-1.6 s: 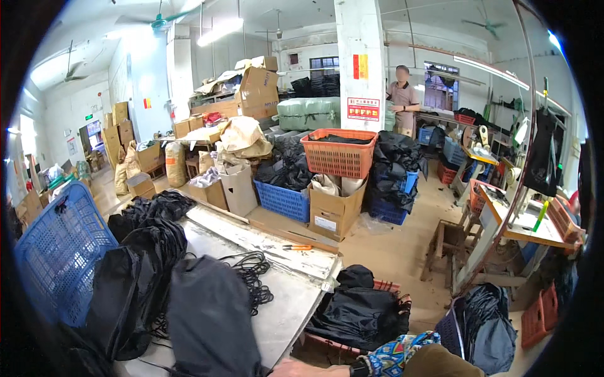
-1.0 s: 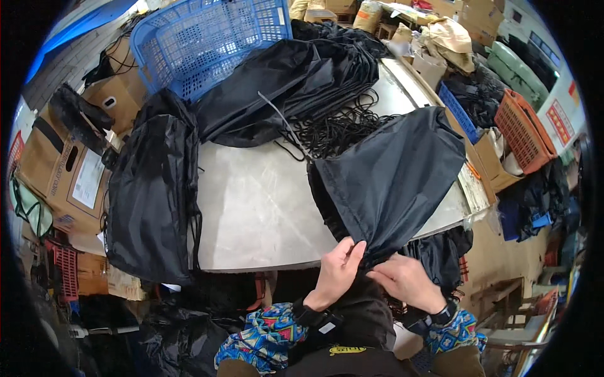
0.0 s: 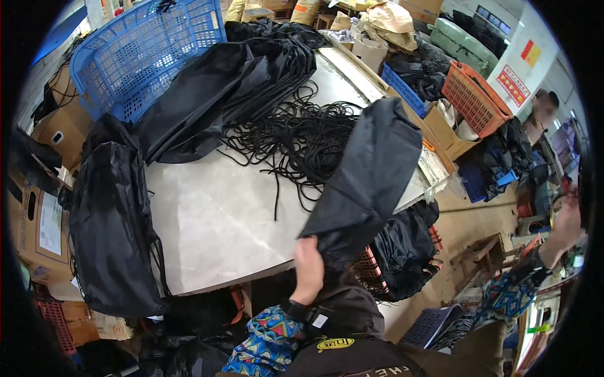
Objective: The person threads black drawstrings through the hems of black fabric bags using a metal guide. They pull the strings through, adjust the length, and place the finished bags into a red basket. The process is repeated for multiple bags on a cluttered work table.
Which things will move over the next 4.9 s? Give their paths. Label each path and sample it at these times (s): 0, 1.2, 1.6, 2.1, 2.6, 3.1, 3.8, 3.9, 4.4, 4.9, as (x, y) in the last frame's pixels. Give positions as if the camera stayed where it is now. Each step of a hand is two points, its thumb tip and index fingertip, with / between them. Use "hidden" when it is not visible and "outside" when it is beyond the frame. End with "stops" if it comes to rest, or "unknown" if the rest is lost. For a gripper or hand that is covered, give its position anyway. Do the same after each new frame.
black fabric bag: (366, 181) (350, 164) (354, 158) (352, 154) (365, 144) (363, 147) (310, 147) (312, 148) (310, 150) (325, 153)
metal threading wire: hidden (393, 202) (403, 187) (435, 193) (426, 179) (417, 180) (344, 202) (339, 200) (349, 204) hidden
black drawstring: hidden (247, 224) (221, 240) (235, 245) (225, 224) (227, 224) (319, 228) (319, 228) (203, 248) (265, 289)
tangled pile of black cords: (297, 139) (297, 139) (297, 139) (254, 155) (260, 157) (267, 160) (249, 140) (232, 145) (220, 171) (225, 178)
left hand: (307, 235)/(314, 234) (174, 212)/(178, 213) (315, 236)/(309, 220) (142, 249)/(144, 244) (95, 207)/(96, 212) (81, 206)/(84, 210) (258, 163)/(253, 170) (157, 116)/(174, 120) (144, 224)/(147, 236) (244, 338)/(243, 336)

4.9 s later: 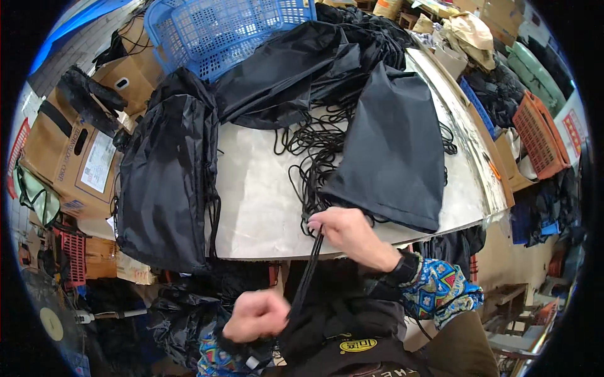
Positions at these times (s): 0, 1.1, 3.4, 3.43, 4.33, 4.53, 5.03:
black fabric bag: (392, 151) (392, 151) (392, 151) (392, 151) (398, 163) (398, 168) (410, 154)
metal threading wire: hidden (298, 217) (400, 162) (395, 161) (444, 193) (447, 203) (452, 207)
black drawstring: (307, 273) (319, 248) (326, 231) stops
tangled pile of black cords: (319, 156) (319, 162) (329, 130) (324, 127) (333, 135) (332, 134) (357, 144)
left hand: (283, 320)/(282, 318) (258, 271)/(259, 275) (236, 55)/(234, 64) (250, 74)/(246, 75) (296, 107)/(296, 100) (296, 94)/(292, 77) (372, 112)/(382, 93)
right hand: (319, 223)/(312, 216) (314, 230)/(317, 221) (383, 183)/(373, 189) (381, 184)/(372, 189) (442, 211)/(452, 207) (444, 221)/(452, 228) (441, 223)/(441, 235)

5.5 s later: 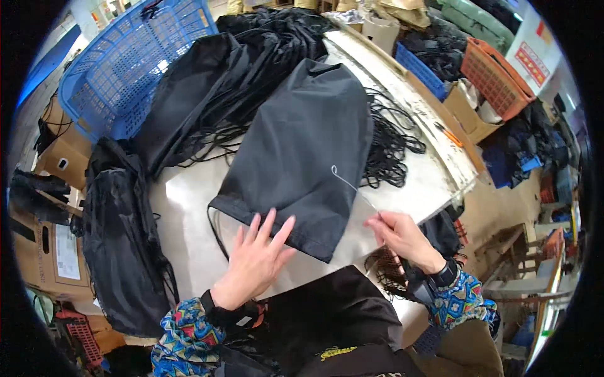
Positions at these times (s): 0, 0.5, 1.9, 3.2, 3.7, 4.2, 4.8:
black fabric bag: (300, 158) (259, 140) (245, 156) stops
metal threading wire: (364, 198) (345, 180) hidden (330, 286) (329, 296) (336, 303) (348, 313)
black drawstring: hidden hidden (283, 285) (307, 261) (307, 258) (311, 260) (319, 252)
left hand: (278, 239)/(274, 211) (278, 238)/(279, 218) (135, 342)/(135, 348) (287, 291)/(295, 287) (288, 291)/(292, 286) (297, 287)/(302, 279) (350, 277)/(349, 269)
right hand: (373, 221)/(370, 228) (364, 204)/(363, 200) (401, 203)/(401, 213) (360, 299)/(349, 293) (362, 305)/(350, 298) (351, 308)/(343, 301) (361, 328)/(358, 326)

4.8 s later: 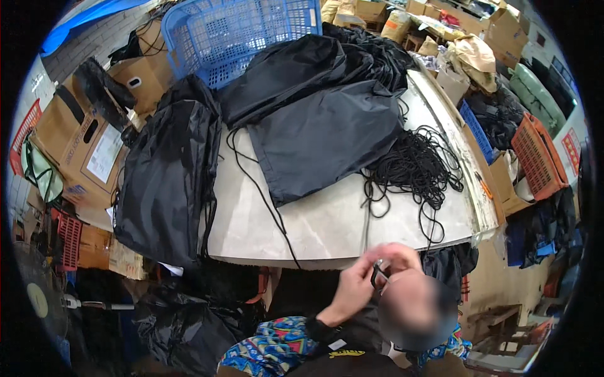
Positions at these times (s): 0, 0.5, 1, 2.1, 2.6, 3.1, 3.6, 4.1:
black fabric bag: (323, 139) (337, 142) (357, 163) (358, 162) (360, 157) (382, 164) (375, 147) (423, 159)
metal threading wire: (382, 274) (393, 237) (363, 228) (432, 290) (392, 246) (341, 199) (286, 115) hidden
black drawstring: (367, 226) (379, 221) (388, 210) (392, 239) (384, 243) (394, 245) (433, 247) (486, 247)
left hand: (377, 265)/(378, 259) (311, 198)/(307, 205) (340, 225)/(337, 233) (358, 231)/(355, 239) (365, 224)/(362, 234) (374, 226)/(377, 238) (386, 219)/(386, 216) (350, 221)/(356, 210)
right hand: (389, 291)/(385, 290) (382, 248)/(382, 244) (362, 242)/(366, 236) (369, 262)/(371, 249) (406, 259)/(403, 248) (403, 252)/(401, 246) (396, 245)/(399, 241) (533, 242)/(522, 230)

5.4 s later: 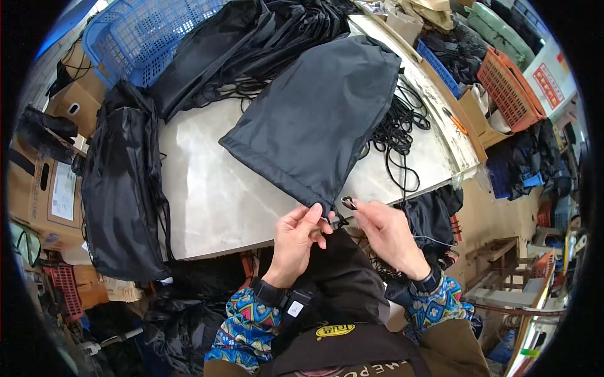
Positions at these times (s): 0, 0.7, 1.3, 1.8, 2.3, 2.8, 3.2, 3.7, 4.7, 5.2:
black fabric bag: (316, 121) (319, 119) (286, 104) (329, 119) (351, 102) (403, 160) (414, 125) (324, 46) (228, 158) (82, 224)
metal threading wire: (411, 236) (410, 259) (346, 225) (279, 172) (225, 57) (427, 116) (550, 223) (468, 246) (328, 256) (346, 228)
black drawstring: (343, 212) (335, 219) (329, 213) (349, 213) (334, 223) (485, 219) (509, 195) (262, 233) (194, 219) hidden
left hand: (317, 205)/(324, 211) (324, 206)/(325, 213) (251, 177)/(262, 189) (337, 211)/(344, 228) (314, 207)/(309, 214) (264, 205)/(261, 203) (342, 131)/(291, 78) (162, 120)/(195, 108) (199, 196)/(187, 177) (96, 251)/(92, 256)
right hand: (359, 216)/(354, 203) (348, 234)/(342, 215) (380, 244)/(378, 235) (357, 220)/(355, 216) (355, 224)/(354, 214) unknown

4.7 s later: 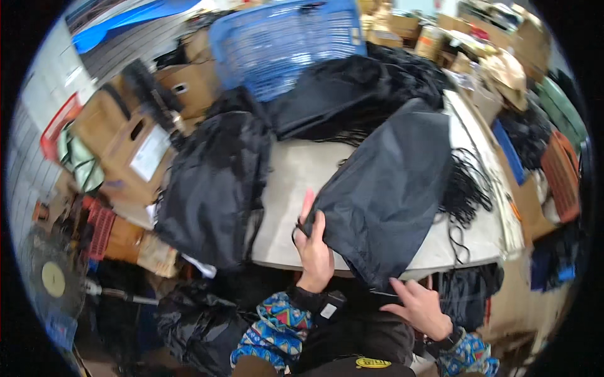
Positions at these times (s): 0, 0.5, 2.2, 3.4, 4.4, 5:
black fabric bag: (387, 193) (202, 191) (281, 184) stops
metal threading wire: (389, 295) (408, 276) (476, 329) (430, 294) (391, 284) (398, 284)
left hand: (311, 214)/(301, 196) (168, 219)/(159, 221) (215, 121)/(216, 109) (394, 272)/(398, 274) (368, 275)/(376, 276) (370, 281)/(375, 281)
right hand: (390, 304)/(397, 281) (401, 285)/(404, 273) (438, 298)/(443, 287) (413, 292)/(414, 283) (402, 293)/(396, 289) (405, 293)/(405, 285)

